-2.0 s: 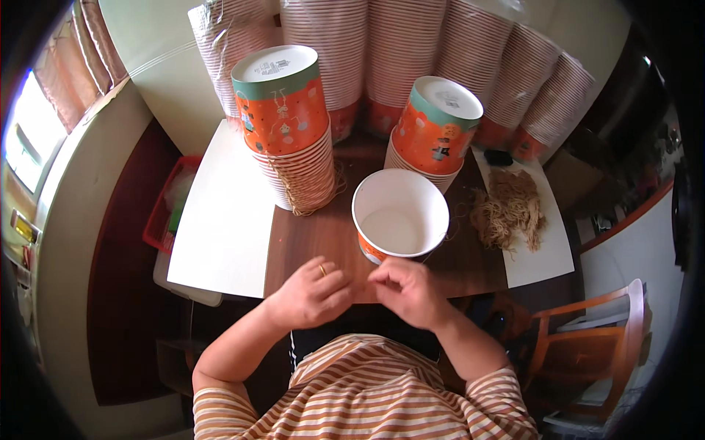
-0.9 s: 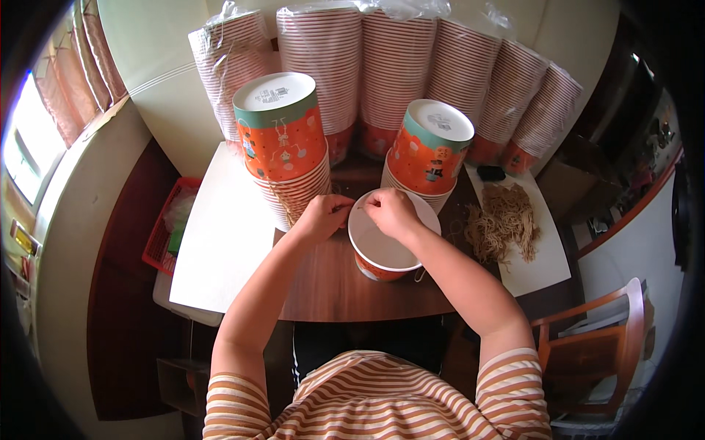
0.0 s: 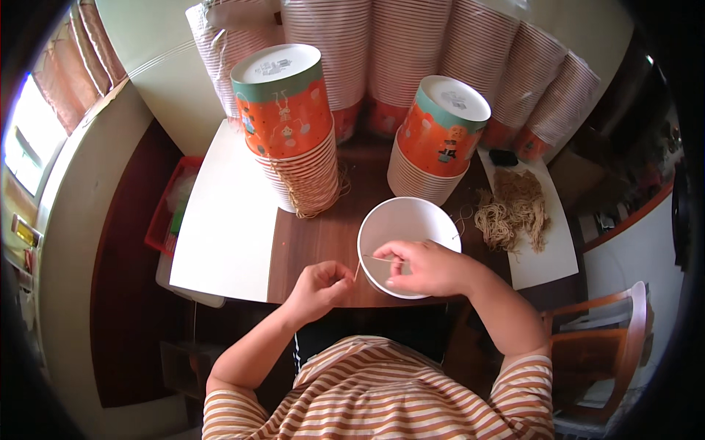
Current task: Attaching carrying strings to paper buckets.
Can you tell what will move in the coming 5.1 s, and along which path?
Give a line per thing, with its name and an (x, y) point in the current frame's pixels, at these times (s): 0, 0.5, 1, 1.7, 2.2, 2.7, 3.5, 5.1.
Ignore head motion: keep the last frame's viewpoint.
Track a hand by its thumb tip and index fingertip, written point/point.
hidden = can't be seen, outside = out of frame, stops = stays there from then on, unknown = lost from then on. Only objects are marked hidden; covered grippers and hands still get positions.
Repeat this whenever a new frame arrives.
orange paper bucket with white interior: (409, 245) (408, 248) (409, 242) (411, 246) (408, 251) (389, 248) (366, 244) (357, 247)
tan carrying string: (377, 258) (402, 291) (440, 232) (424, 242) (403, 264) (387, 254) (362, 254) (359, 257)
left hand: (351, 280)/(353, 282) (359, 318)/(363, 320) (380, 288)/(385, 287) (372, 297)/(378, 295) (365, 305)/(365, 302) (362, 311)/(358, 306) (353, 313)/(350, 309) (348, 311)/(350, 309)
right hand: (391, 284)/(381, 258) (424, 298)/(423, 293) (389, 294)/(389, 287) (393, 303)/(392, 296) (394, 314)/(396, 311) (383, 307)/(382, 300) (373, 307)/(366, 307) (365, 302)/(357, 302)

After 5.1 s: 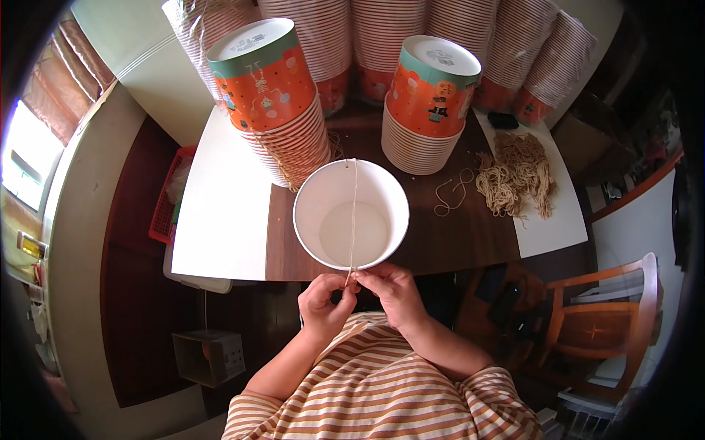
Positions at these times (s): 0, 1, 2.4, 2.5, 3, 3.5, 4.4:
orange paper bucket with white interior: (350, 214) (336, 214) stops
tan carrying string: (354, 225) (338, 223) (336, 225) (336, 225) (343, 233) stops
left hand: (347, 284)/(348, 281) (341, 277)/(345, 273) (356, 283)/(357, 278) (357, 284)/(358, 278) (361, 289)/(358, 287) (363, 294)/(358, 293) (363, 297)/(359, 287)
right hand: (362, 273)/(355, 273) (360, 270)/(354, 269) (371, 283)/(374, 276) (368, 283)/(372, 277) (372, 289)/(375, 285) (371, 288)/(373, 285) (376, 291)/(378, 286)

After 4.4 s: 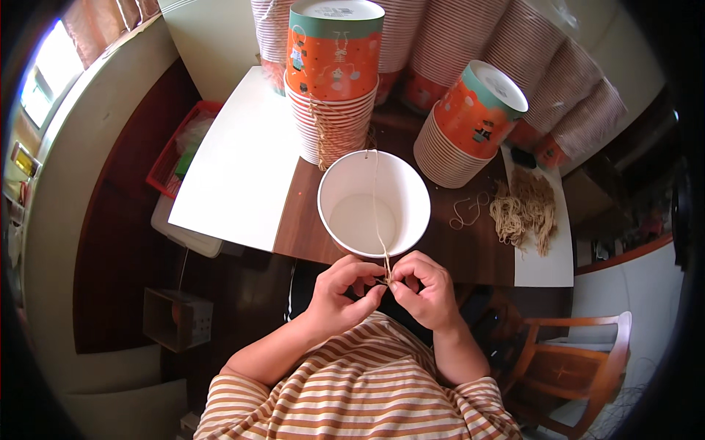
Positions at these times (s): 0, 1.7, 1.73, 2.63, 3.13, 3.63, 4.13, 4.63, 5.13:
tan carrying string: (377, 223) (379, 222) (379, 222) (380, 222) (388, 224) (404, 228) stops
left hand: (379, 287)/(378, 277) (381, 278)/(377, 269) (380, 278)/(375, 270) (374, 302)/(391, 288) (351, 270)/(363, 254) (375, 273)/(397, 253) (382, 263)/(388, 255) (378, 267)/(388, 257) (366, 286)/(349, 272)
right hand: (393, 284)/(396, 279) (386, 291)/(389, 289) (387, 290)/(389, 288) (386, 275)/(392, 271) (387, 268)/(394, 272) (412, 273)/(408, 278) (412, 270)/(408, 272) (420, 264)/(412, 270) (418, 261)/(411, 268)

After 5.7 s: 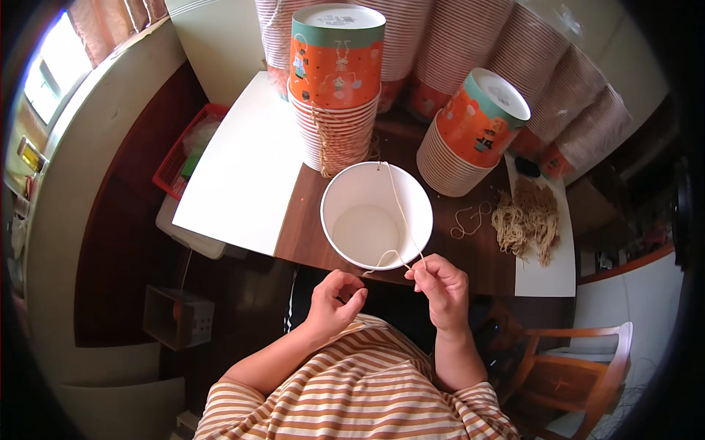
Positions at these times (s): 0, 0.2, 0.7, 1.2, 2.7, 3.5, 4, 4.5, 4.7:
tan carrying string: (409, 233) (407, 235) (406, 235) (412, 240) (384, 223) (387, 224) (377, 225) (379, 225) (363, 229)
left hand: (367, 291)/(360, 284) (373, 283)/(354, 277) (361, 272)/(355, 274) (344, 283)/(346, 289) (369, 279)/(369, 276) (364, 278)/(367, 273) (357, 283)/(355, 276) (351, 279)/(346, 273) (350, 280)/(346, 276)
right hand: (418, 269)/(411, 276) (413, 272)/(410, 277) (409, 276)/(406, 283) (422, 242)/(420, 246) (386, 274)/(380, 257) (390, 277)/(391, 262) (387, 289)/(389, 281) (373, 277)/(376, 271) (367, 274)/(365, 269)

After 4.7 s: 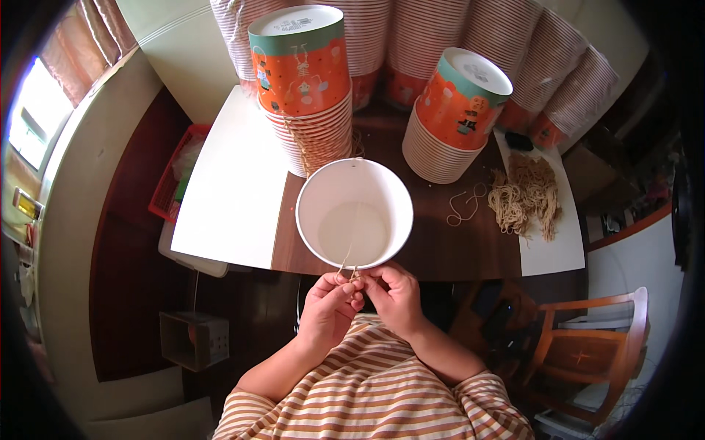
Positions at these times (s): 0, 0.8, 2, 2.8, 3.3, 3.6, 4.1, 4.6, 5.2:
orange paper bucket with white interior: (354, 214) (327, 223) (327, 221) (325, 221) (326, 221) (325, 221) (327, 215) stops
tan carrying string: (352, 231) (327, 236) stops
right hand: (363, 277)/(360, 271) (357, 277)/(348, 276) (363, 275)/(352, 272) (352, 279)/(341, 272) (358, 273)/(358, 268) (348, 280)/(340, 276) (350, 284)/(351, 280) (353, 282)/(353, 277) (354, 280)/(358, 278)

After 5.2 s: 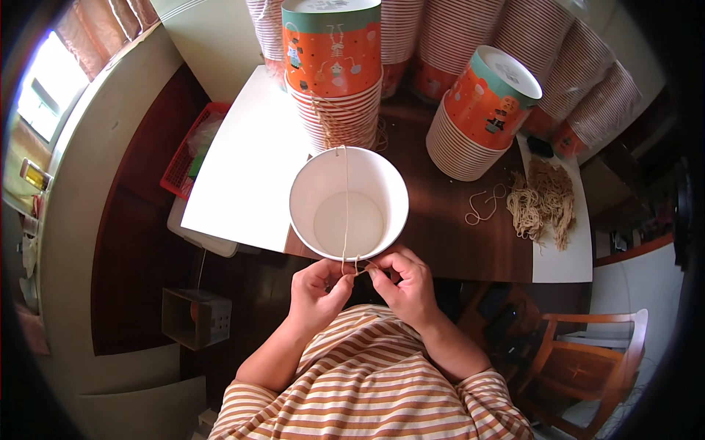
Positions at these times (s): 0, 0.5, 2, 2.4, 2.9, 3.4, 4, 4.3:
orange paper bucket with white interior: (349, 203) (349, 203) (349, 202) (349, 203) (331, 204) (306, 207) (341, 204) (353, 196)
tan carrying string: (347, 220) (346, 220) (329, 223) (332, 222) (323, 226) (311, 240) (334, 234) (348, 237)
left hand: (351, 275)/(352, 273) (351, 275)/(351, 278) (345, 274)/(348, 276) (348, 273)/(345, 281) (342, 279)/(338, 279) (346, 288)/(339, 290) (344, 294)/(339, 295) (334, 305)/(341, 293)
right hand: (371, 271)/(375, 268) (373, 267)/(374, 264) (353, 275)/(356, 268) (360, 266)/(365, 263) (366, 252)/(372, 251) (362, 236)/(368, 237) (380, 182)/(382, 176) (409, 207)/(414, 181)

